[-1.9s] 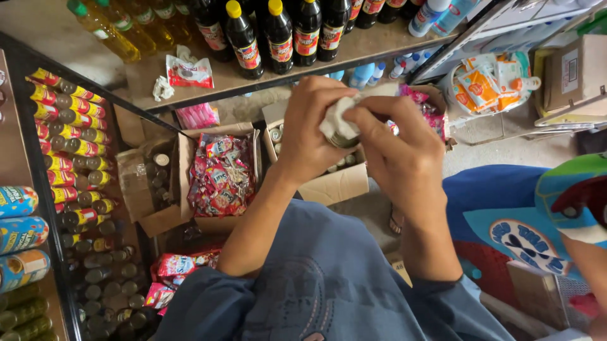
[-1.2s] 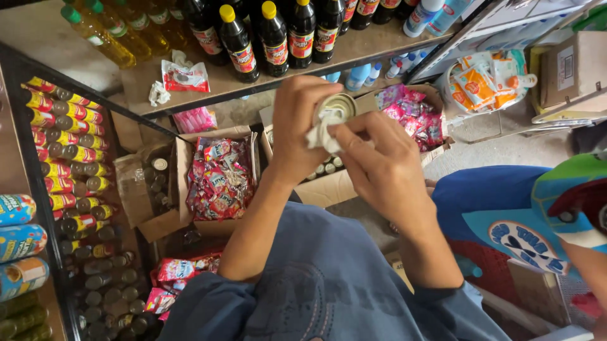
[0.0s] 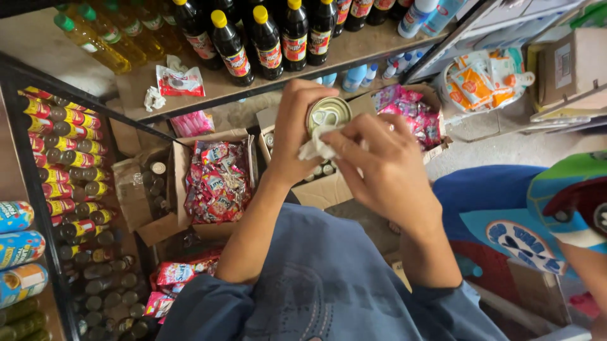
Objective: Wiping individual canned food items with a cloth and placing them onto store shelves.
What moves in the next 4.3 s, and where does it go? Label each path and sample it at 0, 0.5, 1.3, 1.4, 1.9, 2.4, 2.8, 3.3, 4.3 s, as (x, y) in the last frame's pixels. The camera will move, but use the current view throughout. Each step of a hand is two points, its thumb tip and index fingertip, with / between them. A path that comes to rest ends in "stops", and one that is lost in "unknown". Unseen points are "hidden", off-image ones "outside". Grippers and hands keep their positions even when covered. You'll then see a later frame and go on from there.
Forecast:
white wiping cloth: (317, 146) (337, 133) (329, 125) (332, 126) (343, 112) (346, 104) (333, 124) (353, 115) (351, 111)
white and orange labelled tuna can: (328, 117) (331, 116) (327, 116) (324, 118) (322, 120) (332, 128) (330, 122) (325, 119) (328, 96)
left hand: (340, 127)/(333, 93) (348, 120)/(340, 89) (348, 124)/(338, 91) (350, 124)/(338, 94) (341, 126)/(329, 93) (354, 130)/(340, 97) (345, 119)/(343, 93) (346, 117)/(335, 90) (308, 77)/(340, 85)
right hand: (335, 142)/(325, 134) (360, 127)/(341, 118) (344, 128)/(318, 115) (355, 125)/(325, 116) (354, 122)/(332, 101) (367, 108)/(340, 102) (352, 126)/(325, 117) (362, 128)/(339, 117) (359, 131)/(346, 121)

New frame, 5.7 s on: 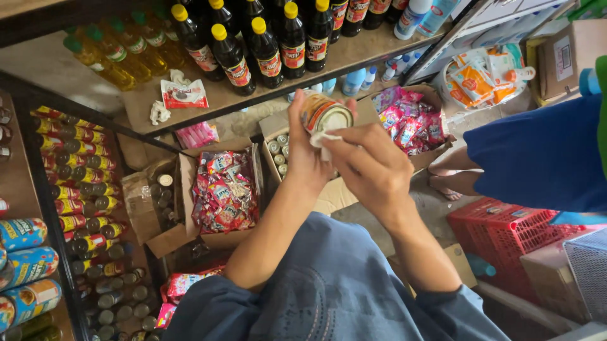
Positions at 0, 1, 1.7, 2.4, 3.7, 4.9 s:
white wiping cloth: (322, 143) (333, 139) (333, 138) (336, 145) (361, 151) (290, 163)
white and orange labelled tuna can: (325, 115) (324, 117) (331, 112) (333, 118) (326, 128) (280, 149)
left hand: (299, 93)/(338, 102) (300, 92)/(331, 103) (305, 88)/(340, 98) (309, 91)/(344, 105) (344, 112)/(336, 103) (282, 156)/(280, 142)
right hand: (331, 144)/(323, 144) (333, 139)/(332, 150) (340, 144)/(333, 152) (344, 146)/(333, 155) (354, 157)/(354, 143) (287, 165)/(284, 159)

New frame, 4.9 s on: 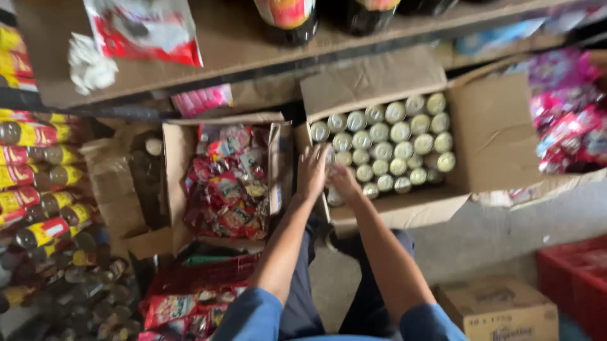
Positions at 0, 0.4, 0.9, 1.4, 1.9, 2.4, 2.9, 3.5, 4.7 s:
white wiping cloth: (334, 170) (335, 169) (337, 166) (363, 181) hidden hidden hidden hidden hidden
left hand: (325, 168)/(329, 146) (326, 167)/(330, 157) (324, 159)/(327, 154) (343, 200)/(345, 186) unknown
right hand: (328, 173)/(327, 162) (333, 173)/(328, 163) (338, 163)/(336, 150) (371, 142)/(362, 130) unknown

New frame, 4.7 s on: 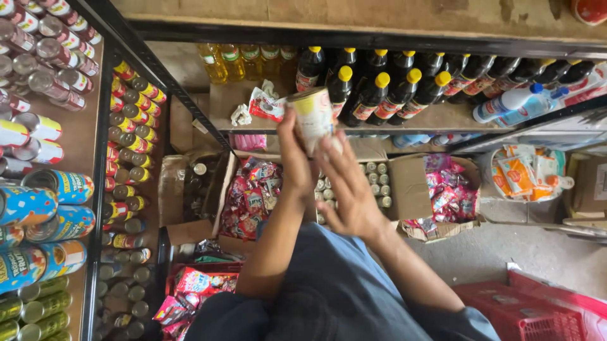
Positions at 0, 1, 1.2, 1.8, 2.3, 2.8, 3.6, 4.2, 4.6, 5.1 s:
white wiping cloth: (328, 147) (335, 103) (319, 141) (331, 106) (344, 111) (327, 143) (335, 136) (339, 96) (344, 107) (334, 137)
white and yellow labelled tuna can: (313, 118) (327, 124) (308, 108) (328, 132) (335, 127) (314, 115) (325, 107) (339, 128) (337, 126) (331, 112)
left hand: (293, 111)/(317, 101) (317, 100)/(328, 91) (292, 98)/(312, 89) (319, 120)/(331, 104) (326, 108)/(348, 97) (297, 105)/(311, 95) (311, 96)/(320, 85) (332, 105)/(346, 91) (321, 105)/(346, 101) (321, 99)/(337, 92)
right hand: (316, 209)/(317, 156) (327, 166)/(328, 113) (311, 198)/(307, 150) (329, 169)/(331, 112) (332, 175)/(335, 124) (318, 201)/(312, 152) (326, 193)/(321, 142) (342, 159)/(342, 102) (337, 167)/(335, 115) (328, 190)/(323, 144)

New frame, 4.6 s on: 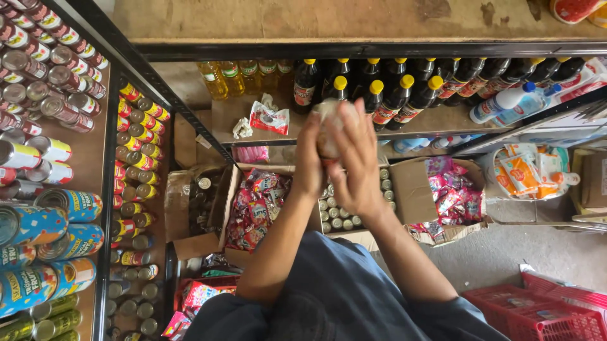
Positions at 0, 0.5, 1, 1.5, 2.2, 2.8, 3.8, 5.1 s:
white wiping cloth: (336, 114) (328, 143) (348, 116) (347, 107) (344, 111) (333, 140) (351, 115) (366, 138)
white and yellow labelled tuna can: (330, 133) (323, 120) (340, 126) (342, 130) (340, 133) (326, 117) (337, 137) (350, 144)
left hand: (315, 113)/(339, 108) (314, 108)/(330, 100) (335, 109)/(348, 99) (335, 109)/(347, 96) (337, 115)/(354, 103) (310, 108)/(326, 104) (329, 110)/(348, 110) (360, 146)/(359, 121)
right hand: (333, 172)/(328, 122) (325, 195)/(319, 150) (344, 158)/(342, 111) (342, 166)/(343, 113) (342, 173)/(338, 112) (325, 192)/(319, 145) (345, 170)/(351, 118) (375, 136)/(371, 140)

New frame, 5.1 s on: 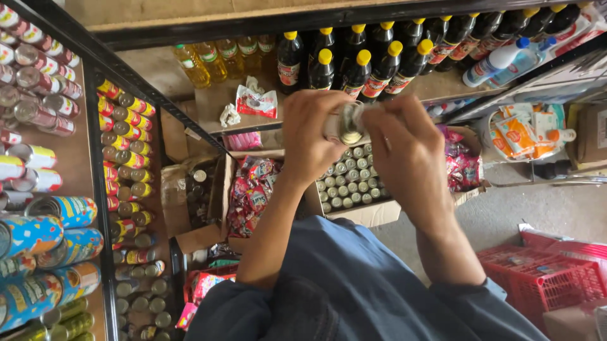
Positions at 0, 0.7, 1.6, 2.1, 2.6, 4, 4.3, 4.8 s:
white wiping cloth: (358, 117) (336, 124) (348, 118) (322, 124) (352, 120) (331, 129) (327, 133) (324, 134)
white and yellow labelled tuna can: (343, 124) (334, 124) (338, 124) (325, 110) (322, 107) stops
left hand: (354, 125)/(350, 99) (351, 121)/(340, 98) (350, 123)/(341, 98) (346, 111)/(329, 85) (348, 120)/(321, 84) (300, 92)/(323, 100) (301, 88)/(324, 95) (300, 88)/(328, 94)
right hand: (368, 114)/(364, 118) (354, 118)/(340, 121) (363, 107)/(354, 109) (341, 132)/(327, 130) (369, 115)/(351, 116) (335, 131)/(321, 133) (328, 133)/(322, 135) (327, 130)/(321, 135)

